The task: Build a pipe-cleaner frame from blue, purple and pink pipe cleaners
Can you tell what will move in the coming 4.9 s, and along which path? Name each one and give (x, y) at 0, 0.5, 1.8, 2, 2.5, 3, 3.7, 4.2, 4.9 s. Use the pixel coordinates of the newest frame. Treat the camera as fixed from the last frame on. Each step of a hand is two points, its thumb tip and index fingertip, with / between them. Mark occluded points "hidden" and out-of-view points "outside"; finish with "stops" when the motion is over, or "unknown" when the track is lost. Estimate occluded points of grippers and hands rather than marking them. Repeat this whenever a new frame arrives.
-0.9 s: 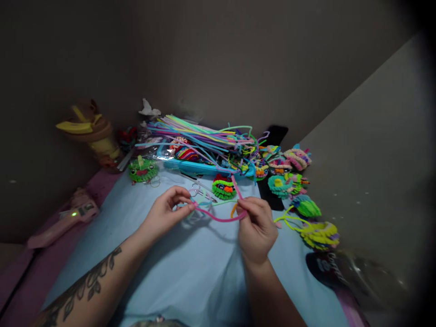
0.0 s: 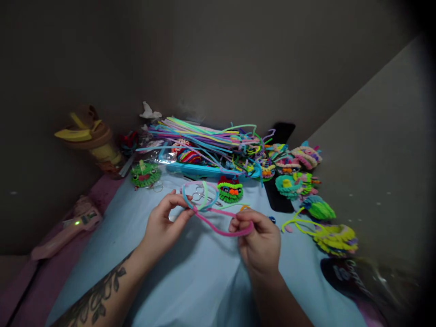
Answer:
pastel looped pipe-cleaner frame: (200, 196) (204, 200) (183, 182) (191, 189) (206, 203) (210, 210) (200, 210) (200, 199) (200, 195)
long pink pipe cleaner: (238, 233) (230, 207) (180, 231) (174, 238) (178, 269) (174, 258) (169, 241) (169, 244) (193, 263)
left hand: (193, 211)/(188, 208) (199, 212)/(191, 209) (180, 194)/(170, 193) (191, 201)/(181, 201) (204, 219)/(197, 219) (203, 219)/(198, 218) (199, 207)/(190, 204) (199, 206)/(187, 206) (198, 208)/(186, 209)
right hand: (239, 219)/(237, 218) (220, 210)/(217, 209) (194, 272)/(198, 276) (202, 231)/(202, 238) (212, 217)/(211, 217) (211, 216)/(211, 224) (195, 233)/(188, 232) (197, 234)/(193, 230) (207, 223)/(197, 208)

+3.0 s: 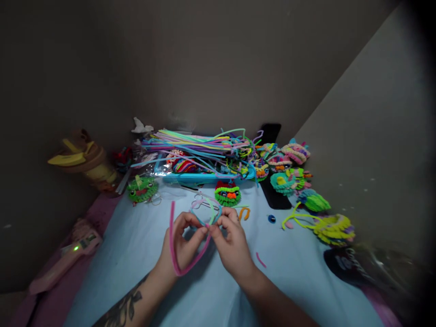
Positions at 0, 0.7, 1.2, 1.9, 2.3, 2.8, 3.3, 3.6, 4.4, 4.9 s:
pastel looped pipe-cleaner frame: (210, 218) (201, 219) (200, 209) (199, 205) (197, 203) (195, 204) (202, 213) (206, 222) (207, 220) (211, 214)
long pink pipe cleaner: (179, 272) (173, 255) (173, 258) (199, 274) (210, 267) (233, 233) (231, 208) (233, 196) (234, 194) (239, 193)
left hand: (204, 228)/(199, 228) (199, 217)/(190, 215) (198, 215)/(187, 216) (198, 217)/(187, 220) (196, 216)/(187, 218) (192, 214)/(187, 217) (199, 221)/(194, 224) (205, 228)/(198, 229) (202, 224)/(198, 218) (193, 233)/(198, 244)
right hand: (211, 223)/(213, 232) (198, 243)/(191, 243) (200, 244)/(195, 241) (208, 232)/(197, 217) (203, 232)/(199, 222) (208, 227)/(208, 217) (209, 223)/(209, 226) (216, 215)/(217, 218) (209, 220)/(209, 223) (218, 212)/(217, 218)

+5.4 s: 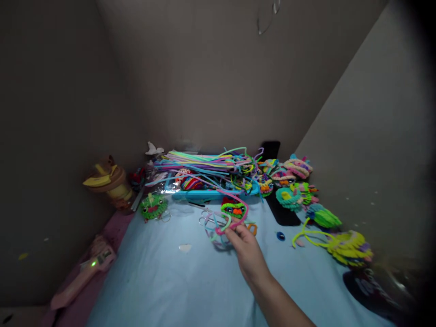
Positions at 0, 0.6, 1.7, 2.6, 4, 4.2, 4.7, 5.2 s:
pastel looped pipe-cleaner frame: (218, 228) (220, 228) (213, 222) (206, 219) (216, 221) (216, 220) (204, 213) (214, 221)
long pink pipe cleaner: (244, 207) (248, 210) (246, 213) (243, 258) (241, 242) (242, 243) (204, 241) (217, 226)
right hand: (226, 230)/(225, 235) (228, 229)/(226, 233) (228, 228)/(228, 225) (242, 230)/(240, 226) (218, 240)/(221, 237) (217, 240)/(222, 238) (205, 278)/(201, 280) (227, 236)/(224, 235)

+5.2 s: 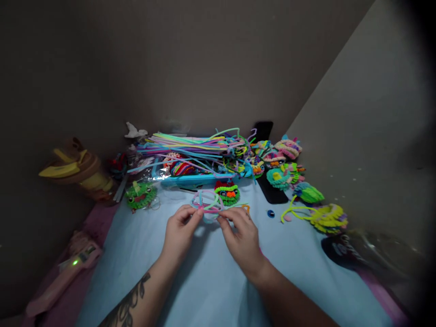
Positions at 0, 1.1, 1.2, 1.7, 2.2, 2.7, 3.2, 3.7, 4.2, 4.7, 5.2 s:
pastel looped pipe-cleaner frame: (208, 204) (210, 207) (210, 207) (212, 208) (210, 208) (208, 214) (211, 226) (215, 231) (217, 223) (214, 215) (214, 221)
long pink pipe cleaner: (211, 210) (209, 218) (207, 244) (203, 253) (188, 257) (187, 242) (191, 209) (221, 193) (225, 190) (228, 190) (237, 208)
left hand: (203, 211)/(204, 217) (211, 218)/(211, 227) (211, 218)/(212, 226) (211, 219)/(210, 226) (206, 214)/(205, 220) (203, 213)/(200, 221) (208, 219)/(206, 226) (211, 224)/(207, 233) (207, 217)/(211, 217) (211, 219)/(211, 223) (212, 221)/(202, 233)
right hand: (222, 219)/(218, 218) (219, 220)/(212, 220) (217, 220)/(212, 222) (218, 220)/(215, 224) (221, 221)/(214, 214) (209, 239)/(197, 239) (215, 224)/(214, 222) (218, 218)/(220, 222) (218, 214)/(220, 223) (215, 216)/(213, 219) (231, 209)/(235, 194)

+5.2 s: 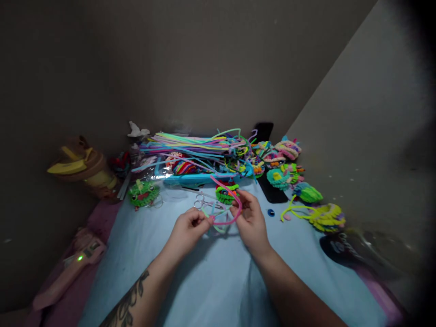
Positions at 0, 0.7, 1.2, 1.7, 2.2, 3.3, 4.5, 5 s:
pastel looped pipe-cleaner frame: (217, 218) (204, 199) (212, 205) (211, 207) (201, 196) (215, 211) (210, 204) (204, 202)
long pink pipe cleaner: (239, 205) (227, 246) (235, 237) (232, 231) (218, 219) (222, 204) (208, 205) (204, 208)
left hand: (214, 218)/(205, 230) (202, 210)/(199, 221) (205, 217)/(208, 218) (206, 218)/(209, 220) (195, 209)/(196, 215) (212, 216)/(206, 227) (204, 209)/(202, 218) (200, 208)/(198, 216)
right hand: (233, 206)/(237, 192) (233, 237)/(225, 234) (231, 220)/(230, 219) (217, 216)/(214, 210) (208, 227)/(217, 218) (223, 221)/(219, 218) (221, 219)/(217, 213) (216, 223)/(211, 222)

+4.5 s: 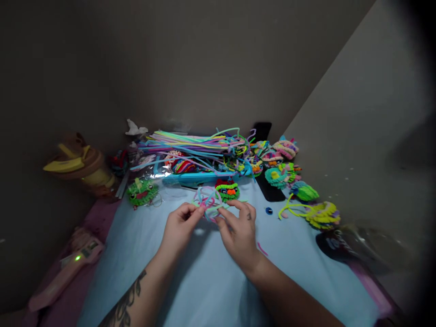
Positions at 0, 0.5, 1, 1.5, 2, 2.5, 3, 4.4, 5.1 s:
pastel looped pipe-cleaner frame: (210, 203) (204, 200) (174, 189) (210, 206) (216, 215) (214, 211) (210, 206) (213, 219) (213, 210)
long pink pipe cleaner: (208, 203) (204, 207) (182, 221) (208, 238) (211, 255) (233, 271) (223, 262) (215, 217) (232, 202)
left hand: (204, 208)/(202, 217) (200, 207)/(198, 215) (178, 197)/(178, 204) (208, 213)/(204, 222) (215, 218)/(212, 225) (213, 220)/(208, 230) (209, 214)/(201, 226) (209, 221)/(211, 227) (212, 216)/(214, 219)
right hand: (221, 217)/(217, 212) (216, 221)/(211, 221) (210, 282)/(203, 302) (223, 225)/(211, 223) (221, 228)/(210, 231) (218, 222)/(217, 224) (218, 221)/(211, 222) (217, 217)/(216, 218) (217, 212)/(217, 218)

